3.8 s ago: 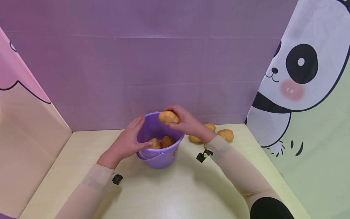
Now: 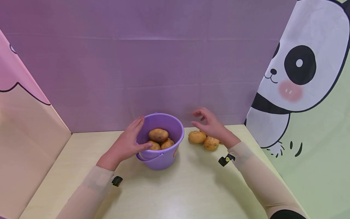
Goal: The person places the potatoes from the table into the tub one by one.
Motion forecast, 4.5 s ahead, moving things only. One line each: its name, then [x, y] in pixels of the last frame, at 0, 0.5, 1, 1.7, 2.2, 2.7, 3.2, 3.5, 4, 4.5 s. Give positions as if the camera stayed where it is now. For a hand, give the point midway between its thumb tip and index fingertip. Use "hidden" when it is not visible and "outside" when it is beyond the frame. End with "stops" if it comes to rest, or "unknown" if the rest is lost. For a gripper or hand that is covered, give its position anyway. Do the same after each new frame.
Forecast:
smooth oval yellow potato: [226, 137] [226, 137] [226, 137] [226, 137] [226, 137] [224, 137] [224, 137] [226, 136] [227, 132] [223, 130]
right hand: [187, 120] [203, 122] [212, 125] [216, 130] [216, 132] [215, 134] [215, 135] [217, 135] [218, 131] [214, 129]

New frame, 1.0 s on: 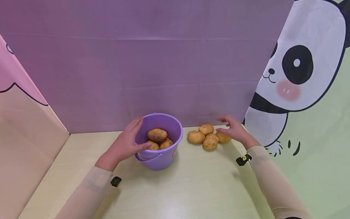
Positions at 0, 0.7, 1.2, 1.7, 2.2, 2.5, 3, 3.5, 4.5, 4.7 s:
smooth oval yellow potato: [224, 137] [224, 137] [224, 137] [223, 137] [223, 137] [224, 136] [226, 131] [222, 130] [205, 127] [202, 126]
right hand: [211, 125] [215, 130] [215, 131] [213, 134] [214, 135] [215, 135] [217, 130] [212, 129] [196, 127] [194, 126]

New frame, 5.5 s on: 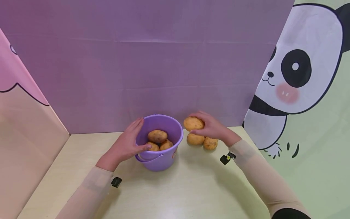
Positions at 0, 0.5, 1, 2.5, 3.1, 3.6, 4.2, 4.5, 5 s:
smooth oval yellow potato: [194, 124] [184, 124] [176, 126] [158, 134] [156, 136] [154, 136] [152, 148] stops
right hand: [184, 125] [174, 125] [166, 127] [150, 136] [147, 137] [146, 138] [147, 138] [149, 136] [161, 128]

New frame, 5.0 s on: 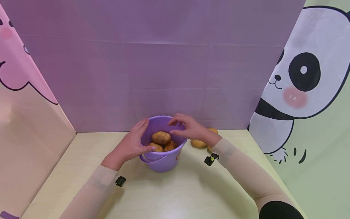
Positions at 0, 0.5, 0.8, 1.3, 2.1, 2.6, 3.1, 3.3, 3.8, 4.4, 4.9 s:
right hand: [166, 129] [181, 129] [189, 130] [201, 134] [208, 138] [209, 139] [208, 140] stops

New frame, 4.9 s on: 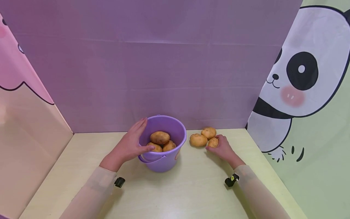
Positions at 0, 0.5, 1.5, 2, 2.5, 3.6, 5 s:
speckled yellow potato: [213, 143] [213, 143] [212, 139] [210, 137] [208, 136] [203, 129] [190, 124]
right hand: [205, 142] [205, 141] [203, 137] [200, 136] [199, 135] [193, 128] [181, 124]

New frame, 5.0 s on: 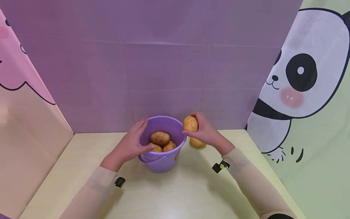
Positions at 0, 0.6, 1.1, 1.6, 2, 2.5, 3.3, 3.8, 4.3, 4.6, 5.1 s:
speckled yellow potato: [190, 125] [184, 125] [179, 126] [175, 127] [174, 128] [174, 129] [173, 142] stops
right hand: [181, 124] [174, 125] [170, 127] [167, 128] [165, 129] [165, 130] [165, 130] [174, 125] [187, 123] [189, 127] [189, 134]

